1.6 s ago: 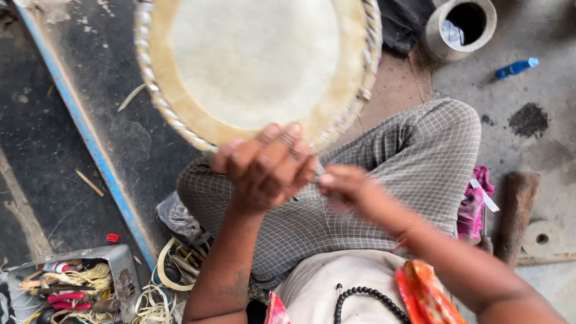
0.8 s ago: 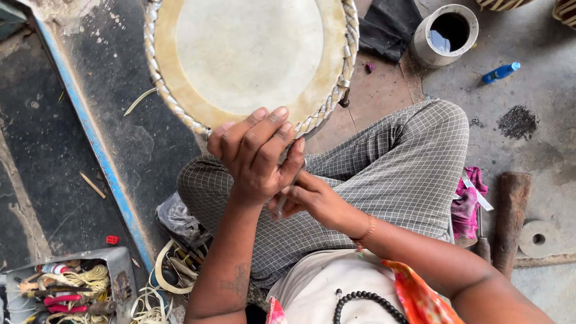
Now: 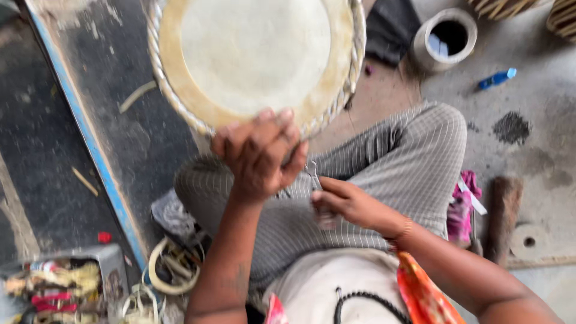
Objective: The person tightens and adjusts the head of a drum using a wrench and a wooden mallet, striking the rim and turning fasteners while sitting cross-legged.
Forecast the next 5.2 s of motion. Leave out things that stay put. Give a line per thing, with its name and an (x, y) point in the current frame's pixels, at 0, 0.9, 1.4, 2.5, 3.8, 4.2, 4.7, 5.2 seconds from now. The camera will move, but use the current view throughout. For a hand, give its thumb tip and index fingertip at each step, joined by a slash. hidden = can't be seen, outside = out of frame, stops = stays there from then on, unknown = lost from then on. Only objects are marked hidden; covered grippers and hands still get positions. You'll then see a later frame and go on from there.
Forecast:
drum with cream head and braided rim: (256, 47) (286, 47) (242, 40) (257, 18) (251, 34) (255, 28) (254, 38) (248, 40)
small steel wrench: (319, 191) (295, 238) (317, 208) (303, 156) (305, 184) (292, 167) (279, 177) (336, 155)
left hand: (307, 141)/(295, 136) (304, 139)/(293, 130) (201, 152)/(227, 103) (309, 114)/(300, 99) (298, 121)/(281, 108) (303, 125)/(287, 110) (303, 122)/(285, 107) (301, 126)/(287, 116)
right hand: (312, 191)/(318, 202) (289, 229)/(294, 237) (310, 204)/(313, 216) (303, 150)/(293, 152) (308, 186)/(304, 186) (293, 156)/(287, 163) (281, 175)/(274, 179) (334, 158)/(338, 175)

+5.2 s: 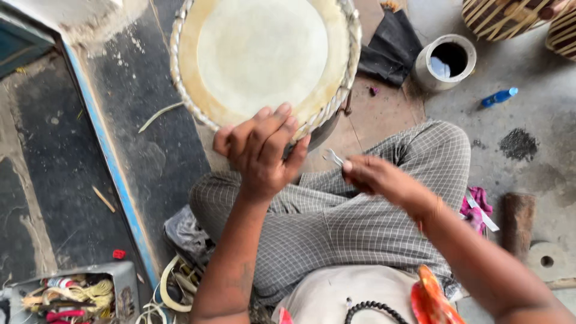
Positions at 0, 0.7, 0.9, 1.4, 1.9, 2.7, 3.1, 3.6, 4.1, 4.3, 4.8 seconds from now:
small steel wrench: (343, 165) (328, 167) (342, 176) (308, 171) (288, 182) (291, 195) (324, 167) (328, 170) (332, 174) (297, 199) hidden
left hand: (310, 134)/(297, 125) (310, 140)/(295, 131) (306, 140)/(292, 129) (307, 137)/(287, 135) (298, 134)/(277, 135) (300, 132)/(281, 132) (306, 142)/(286, 140) (298, 132)/(280, 131) stops
right hand: (340, 167)/(345, 184) (332, 168)/(331, 185) (335, 176)/(334, 188) (306, 170)/(299, 172) (287, 187)/(281, 189) (291, 197)/(289, 199) (325, 169)/(326, 182) (272, 173)/(263, 174) (324, 175)/(328, 188) (299, 199)/(296, 204) (276, 175)/(264, 174)

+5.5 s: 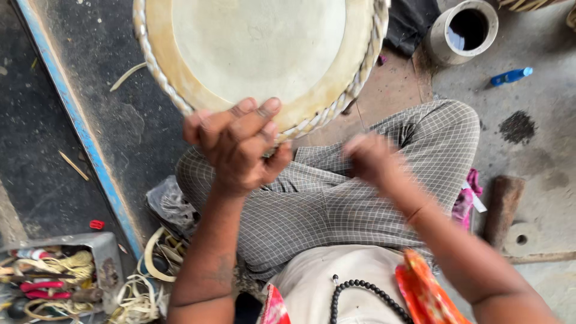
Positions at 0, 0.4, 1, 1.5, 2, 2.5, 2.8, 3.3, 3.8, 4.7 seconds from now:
drum with cream head and braided rim: (259, 45) (256, 43) (260, 45) (255, 40) (253, 25) (260, 7) outside (251, 8) (261, 15) (264, 18)
small steel wrench: hidden (280, 182) (319, 149) (323, 153) (327, 157) (322, 180) (322, 159) (315, 146) (278, 168) hidden
left hand: (292, 134)/(274, 128) (308, 128)/(285, 123) (313, 137)/(290, 132) (308, 132)/(284, 130) (305, 141)/(278, 114) (266, 111)/(255, 45) (315, 111)/(270, 27) (311, 105)/(297, 75) (303, 114)/(291, 85) (313, 116)/(299, 82)
right hand: (344, 152)/(337, 155) (280, 176)/(271, 174) (328, 157)/(333, 173) (272, 163)/(260, 161) (328, 156)/(332, 172) (324, 181)/(324, 193) (320, 160)/(315, 164) (318, 145)/(306, 144) (277, 173)/(269, 172) (272, 154)/(261, 154)

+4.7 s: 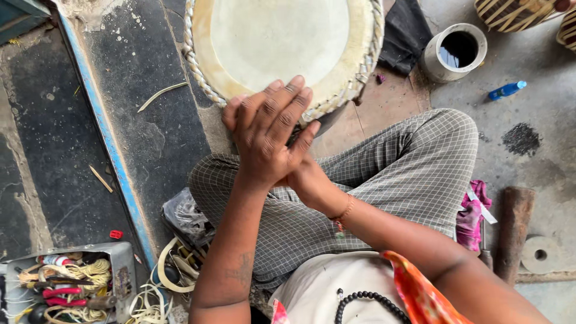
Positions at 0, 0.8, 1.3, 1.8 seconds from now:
small steel wrench: hidden (305, 184) (292, 183) (328, 156)
left hand: (319, 122)/(308, 93) (322, 130)/(313, 108) (318, 126)/(306, 106) (316, 128)/(307, 107)
right hand: (282, 163)/(272, 163) (311, 168)/(304, 175) (286, 185)/(281, 186) (333, 161)/(336, 176)

